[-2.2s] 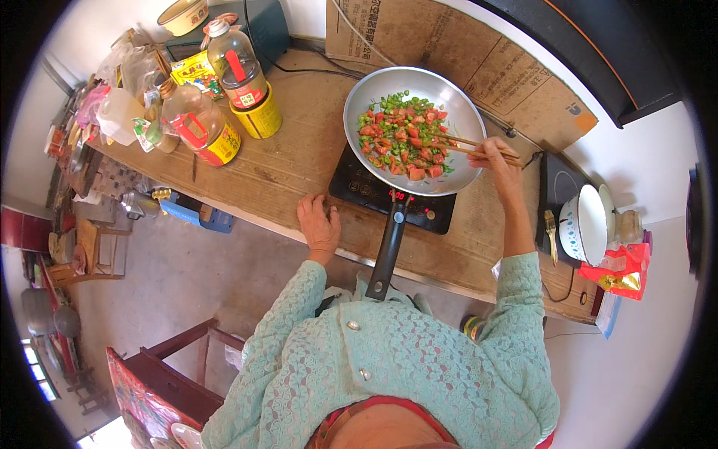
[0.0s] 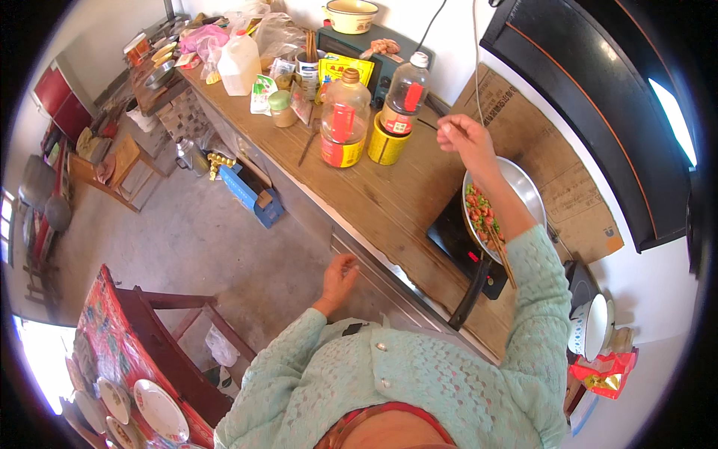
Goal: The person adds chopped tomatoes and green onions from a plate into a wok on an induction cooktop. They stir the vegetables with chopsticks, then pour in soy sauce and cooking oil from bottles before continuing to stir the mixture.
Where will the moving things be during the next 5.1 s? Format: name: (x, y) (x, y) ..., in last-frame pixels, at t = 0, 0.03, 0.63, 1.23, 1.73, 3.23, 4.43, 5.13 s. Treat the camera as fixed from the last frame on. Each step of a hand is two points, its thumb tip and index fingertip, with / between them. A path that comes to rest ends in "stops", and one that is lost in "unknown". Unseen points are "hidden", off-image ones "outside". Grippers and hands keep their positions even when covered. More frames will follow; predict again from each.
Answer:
dark sauce bottle with white cap: (405, 95) (405, 95) (406, 99) (532, 118) (567, 232) (553, 221) (557, 222) (549, 217)
left hand: (357, 267)/(356, 259) (351, 268)/(349, 261) (327, 270)/(326, 264) (370, 247)/(371, 239) (396, 241)/(398, 229) (395, 251)/(397, 236) stops
right hand: (445, 131)/(441, 127) (438, 121)/(434, 118) (410, 97)/(416, 97) (564, 108)/(556, 108) (567, 231)/(569, 229) (555, 228)/(560, 222) (556, 219)/(561, 217) (551, 222)/(556, 216)

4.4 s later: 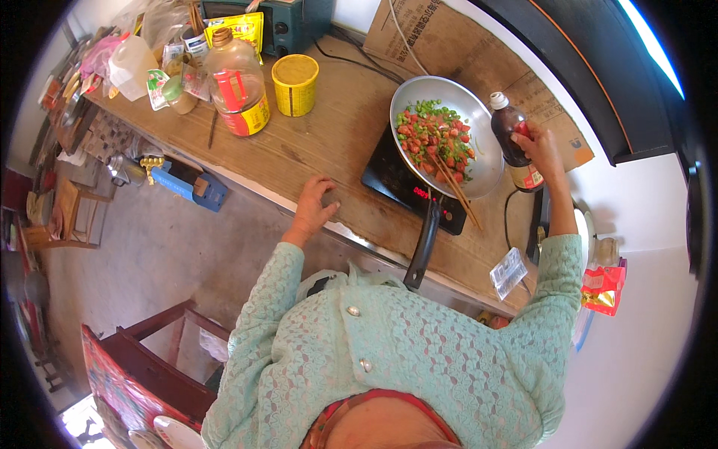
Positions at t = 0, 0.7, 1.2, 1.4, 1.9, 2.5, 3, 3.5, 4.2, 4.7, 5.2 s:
dark sauce bottle with white cap: (515, 143) (504, 137) (503, 135) (502, 136) (505, 136) (512, 137) (508, 106) (374, 20) (302, 33) (305, 36) (295, 35)
right hand: (513, 138)/(519, 136) (508, 143)/(512, 135) (507, 142)/(512, 134) (507, 142)/(514, 135) (508, 142)/(516, 136) (515, 127)/(515, 126) (539, 97)/(536, 103) (405, 10)/(402, 13) (311, 23)/(312, 25) (312, 30)/(316, 28) (278, 90)/(279, 83)

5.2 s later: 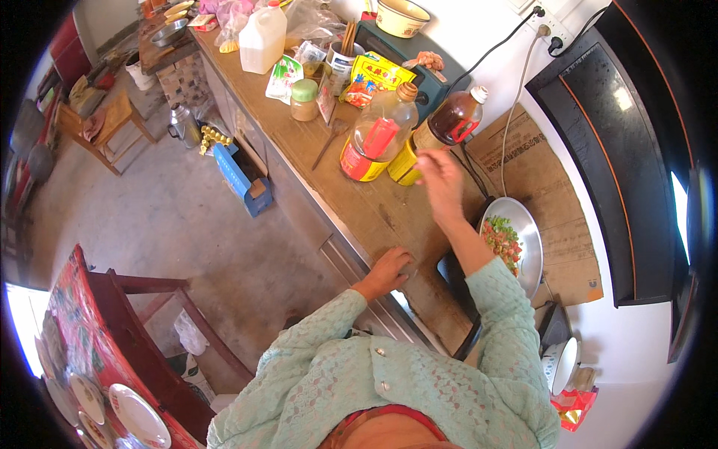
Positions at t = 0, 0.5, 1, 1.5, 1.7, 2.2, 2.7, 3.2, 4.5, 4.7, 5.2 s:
large bottle with yellow and red label: (379, 134) (377, 133) (476, 166) (581, 281) (566, 291) (565, 286) (566, 284) (563, 270) (569, 274) (566, 277) (563, 284)
right hand: (418, 163)/(418, 156) (374, 137)/(376, 131) (539, 163)/(529, 151) (601, 269)/(592, 277) (567, 279)/(565, 284) (556, 272)/(558, 276) (553, 267)/(556, 272) (547, 257)/(550, 259) (549, 258)/(554, 262) (545, 264)/(550, 268) (549, 270)/(552, 275)

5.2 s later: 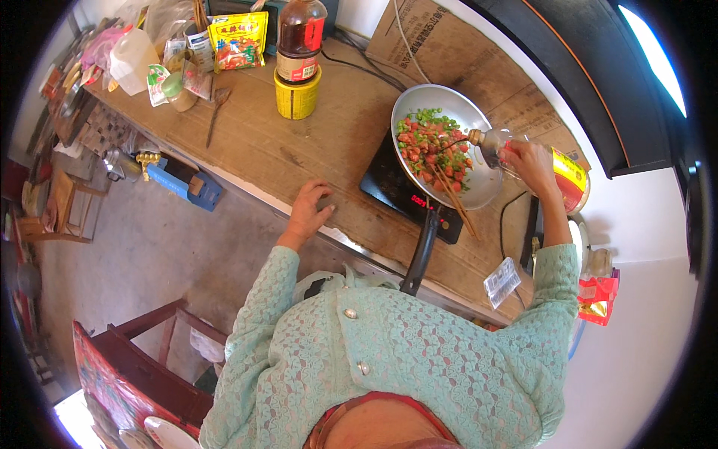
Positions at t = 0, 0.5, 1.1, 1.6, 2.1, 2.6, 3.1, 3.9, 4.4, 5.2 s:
large bottle with yellow and red label: (530, 164) (540, 168) (549, 160) (536, 145) (505, 134) (301, 99) (264, 79) (233, 69) (236, 76) (236, 76)
left hand: (330, 208)/(328, 194) (329, 208)/(329, 195) (329, 208)/(328, 195) (328, 207)/(327, 194) (332, 206)/(332, 193) (335, 208)/(335, 194) (348, 199)/(344, 189) (353, 210)/(357, 180) (364, 225)/(366, 198) (355, 241)/(359, 220)
right hand: (505, 151)/(513, 157) (527, 145)/(530, 150) (601, 162)/(588, 167) (590, 177)/(575, 178) (576, 165)/(558, 160) (391, 95)/(368, 95) (360, 61)/(336, 64) (255, 53)/(255, 44) (252, 64)/(254, 61) (487, 207)/(483, 178)

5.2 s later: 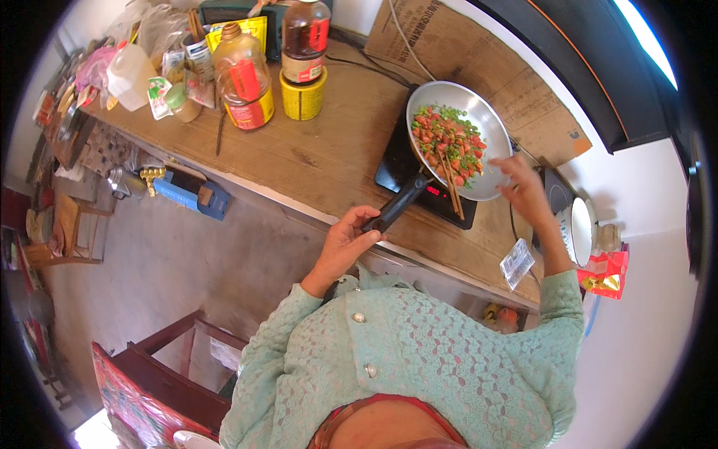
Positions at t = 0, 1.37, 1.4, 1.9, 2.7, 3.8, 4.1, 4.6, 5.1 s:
pair of wooden chopsticks: (452, 186) (474, 149) (470, 148) (481, 131) (497, 152) (499, 151) (478, 149) (486, 151) (474, 154)
left hand: (376, 234)/(379, 213) (349, 186)/(346, 181) (347, 187)/(345, 182) (372, 181)/(364, 175) (372, 180)/(365, 173) (369, 186)/(361, 181) (363, 182)/(356, 177) (232, 115)/(221, 106) (190, 76)/(172, 62)
right hand: (498, 190)/(492, 162) (477, 168)/(476, 163) (479, 163)/(477, 158) (504, 138)/(499, 131) (497, 137)/(492, 137) (529, 151)/(519, 150) (497, 141)/(490, 147) (508, 143)/(500, 146) (503, 140)/(499, 147)

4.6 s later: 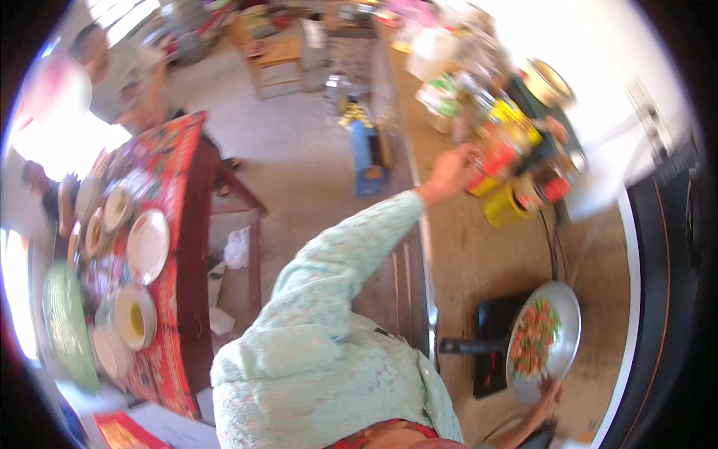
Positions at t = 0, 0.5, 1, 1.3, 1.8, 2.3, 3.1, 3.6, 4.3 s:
left hand: (476, 167)/(477, 154) (487, 117)/(487, 94) (482, 118)/(480, 91) (465, 107)/(473, 87) (484, 114)/(488, 97) (473, 113)/(478, 93) (482, 142)/(479, 126) (461, 233)/(463, 213) (453, 261)/(458, 250)
right hand: (557, 382)/(551, 380) (558, 376)/(550, 379) (551, 382)/(546, 381) (550, 380)/(542, 377) (547, 384)/(541, 382) (549, 379)/(543, 375) (554, 371)/(552, 365) (558, 356)/(552, 354) (547, 385)/(538, 382)

